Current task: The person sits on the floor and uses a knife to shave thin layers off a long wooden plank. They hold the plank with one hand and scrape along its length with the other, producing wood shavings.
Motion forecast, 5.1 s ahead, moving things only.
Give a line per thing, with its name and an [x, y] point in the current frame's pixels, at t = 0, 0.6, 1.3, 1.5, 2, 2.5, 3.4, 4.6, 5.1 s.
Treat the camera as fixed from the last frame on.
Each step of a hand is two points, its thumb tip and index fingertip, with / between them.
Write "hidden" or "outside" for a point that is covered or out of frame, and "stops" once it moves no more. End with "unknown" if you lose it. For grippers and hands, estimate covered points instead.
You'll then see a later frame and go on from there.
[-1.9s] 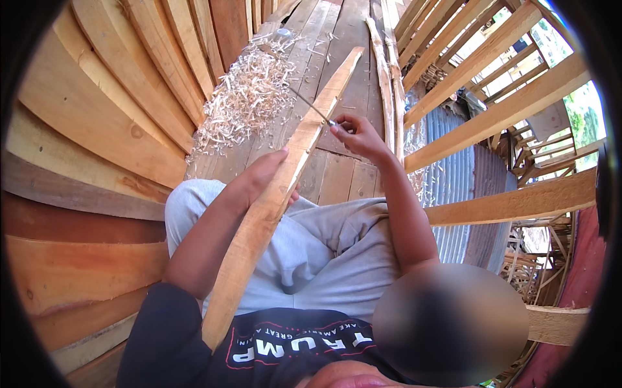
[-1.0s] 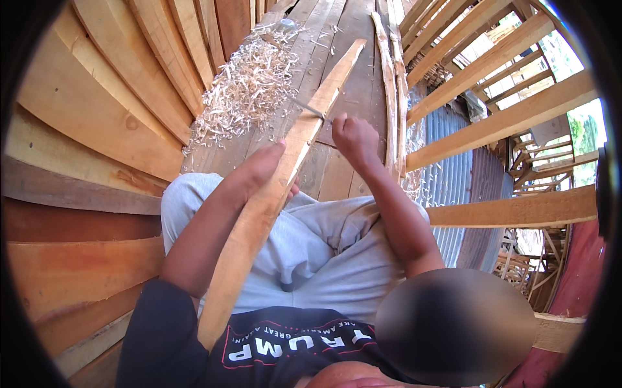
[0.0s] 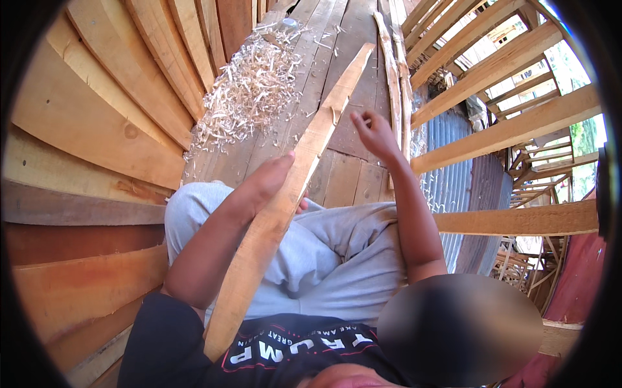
long tapered wooden plank: [292, 186] [292, 185] [294, 187] [294, 186] [294, 175] [301, 165] [307, 143] [305, 140] [300, 141]
knife with dark handle: [348, 115] [334, 120] [363, 107] [362, 101] [328, 122] [333, 119] [341, 97] [337, 99] [326, 110]
left hand: [293, 151]/[305, 173] [295, 154]/[305, 173] [298, 153]/[307, 172] [297, 153]/[306, 173] [291, 149]/[304, 174] [294, 151]/[307, 168] [285, 122]/[315, 144] [307, 122]/[311, 149] [317, 148]/[310, 153]
right hand: [356, 112]/[359, 125] [355, 119]/[357, 140] [374, 120]/[382, 123] [377, 114]/[384, 116] [327, 131]/[330, 150] [321, 130]/[329, 150] [331, 110]/[328, 125] [345, 115]/[346, 131] [339, 114]/[345, 138]

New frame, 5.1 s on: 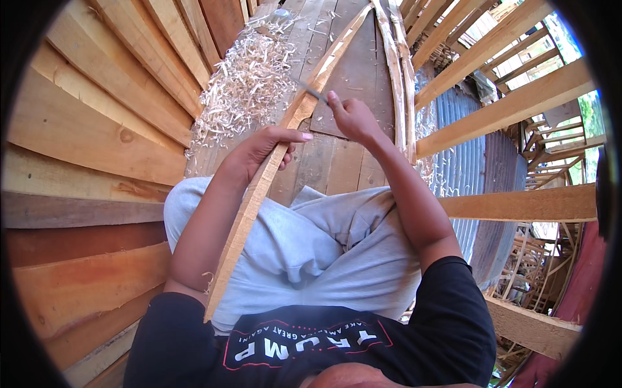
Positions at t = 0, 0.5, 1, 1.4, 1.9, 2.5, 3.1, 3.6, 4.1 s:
long tapered wooden plank: [289, 128] [292, 124] [294, 121] [296, 123] [293, 126] [294, 116] [295, 121] [295, 117] [297, 117]
knife with dark handle: [319, 95] [316, 100] [314, 96] [309, 98] [305, 103] [314, 93] [314, 95] [314, 90] [316, 84]
left hand: [306, 134]/[302, 140] [307, 143]/[302, 137] [309, 138]/[303, 135] [309, 141]/[304, 138] [301, 149]/[298, 144] [306, 140]/[302, 133] stops
right hand: [332, 97]/[341, 122] [337, 89]/[344, 108] [334, 87]/[341, 109] [334, 87]/[339, 109] [332, 95]/[342, 116] [335, 86]/[340, 107] [335, 84]/[339, 103] [332, 84]/[336, 103] [340, 79]/[345, 97]

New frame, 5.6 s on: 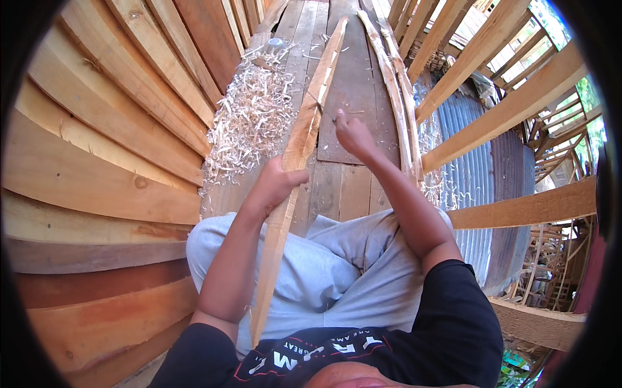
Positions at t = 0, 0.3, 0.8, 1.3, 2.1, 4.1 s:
long tapered wooden plank: [297, 151] [304, 145] [323, 107] [333, 3] hidden hidden
knife with dark handle: [325, 112] [320, 106] [355, 34] outside [313, 26] [354, 113]
left hand: [307, 176]/[305, 167] [310, 174]/[306, 161] [332, 151]/[319, 121] [343, 67]/[321, 39] unknown
right hand: [338, 110]/[345, 129] [311, 116]/[321, 136] [333, 62]/[341, 74] outside [306, 49]/[310, 23] [372, 128]/[352, 137]

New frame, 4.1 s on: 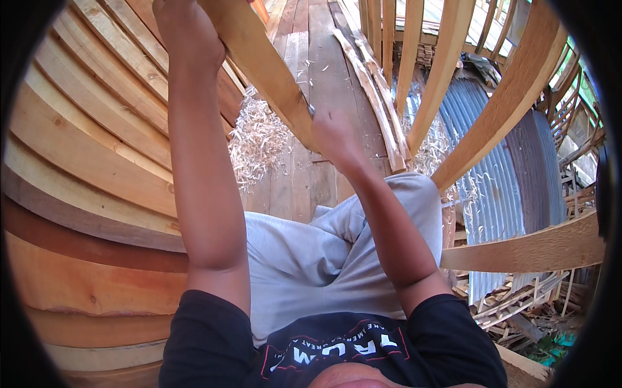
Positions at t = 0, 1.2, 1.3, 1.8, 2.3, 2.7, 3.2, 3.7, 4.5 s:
long tapered wooden plank: [225, 15] [173, 62] [170, 68] [181, 84] [192, 88] [192, 89] [194, 89] stops
knife with dark handle: [310, 108] [307, 132] [309, 132] [292, 123] [289, 126] [300, 135] [304, 134] [312, 139] [320, 145]
left hand: outside [183, 51]/[175, 41] [178, 59]/[172, 46] [214, 76]/[214, 72] [217, 79]/[219, 79] [214, 79]/[218, 82] [216, 80]/[217, 80] [215, 80]/[218, 78] [217, 76]/[223, 78]
right hand: [322, 113]/[318, 127] [311, 121]/[315, 137] [300, 129]/[310, 134] [297, 131]/[304, 136] [304, 128]/[308, 149] [314, 136]/[322, 151] [314, 134]/[317, 148] [321, 140]/[325, 150] [327, 146]/[335, 156]

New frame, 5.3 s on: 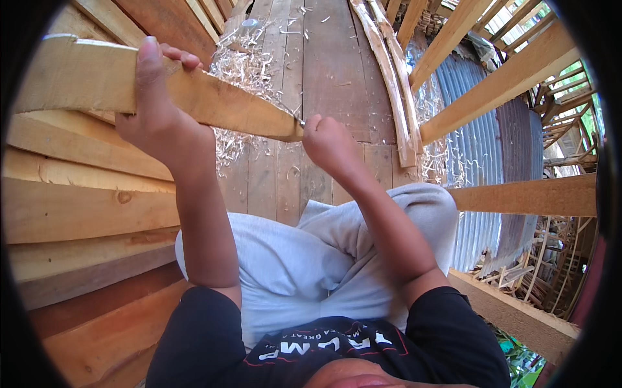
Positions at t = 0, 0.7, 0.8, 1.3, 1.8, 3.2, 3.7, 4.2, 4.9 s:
knife with dark handle: [296, 119] [301, 115] [299, 120] [298, 115] [308, 121] [304, 124] [316, 121] [319, 125] [325, 128]
left hand: [160, 47]/[158, 47] [154, 44]/[167, 46] [151, 46]/[166, 47] [155, 48]/[171, 50] [161, 43]/[165, 44] [158, 45]/[167, 48] [163, 46]/[165, 47] [158, 42]/[162, 39] [166, 44]/[173, 38]
right hand: [312, 120]/[313, 134] [320, 121]/[320, 139] [316, 119]/[318, 140] [315, 129]/[315, 138] [323, 126]/[323, 140] [322, 131]/[324, 140] [326, 135]/[328, 145] [331, 133]/[330, 143] [330, 136]/[336, 143]

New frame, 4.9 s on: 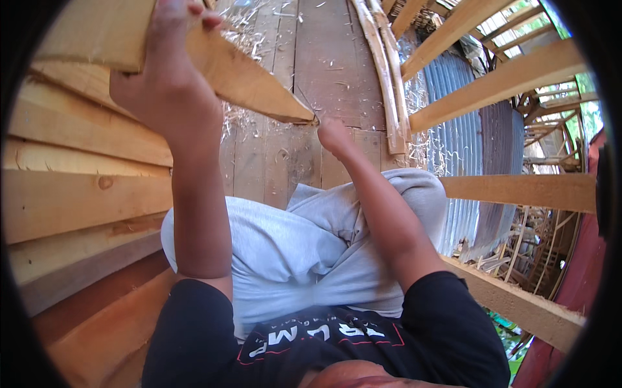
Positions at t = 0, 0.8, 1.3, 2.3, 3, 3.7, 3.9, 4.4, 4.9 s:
long tapered wooden plank: [119, 33] [121, 32] [121, 25] [117, 28] [111, 31] [116, 12] [108, 24] [119, 9] [122, 26]
knife with dark handle: [313, 112] [311, 111] [311, 111] [301, 110] [300, 110] [312, 115] [294, 104] [317, 112] [302, 103]
left hand: [180, 0]/outside outside/[176, 3] outside/[182, 0] [181, 1]/[178, 6] [175, 4]/[176, 11] [191, 8]/[192, 9] [182, 13]/[179, 16] [186, 3]/[187, 5] outside/[186, 2]
right hand: [318, 119]/[323, 127] [319, 121]/[321, 131] [317, 124]/[319, 132] [315, 110]/[316, 126] [315, 112]/[316, 127] [321, 122]/[324, 129] [309, 110]/[309, 121] [323, 123]/[323, 129] [315, 107]/[314, 121]

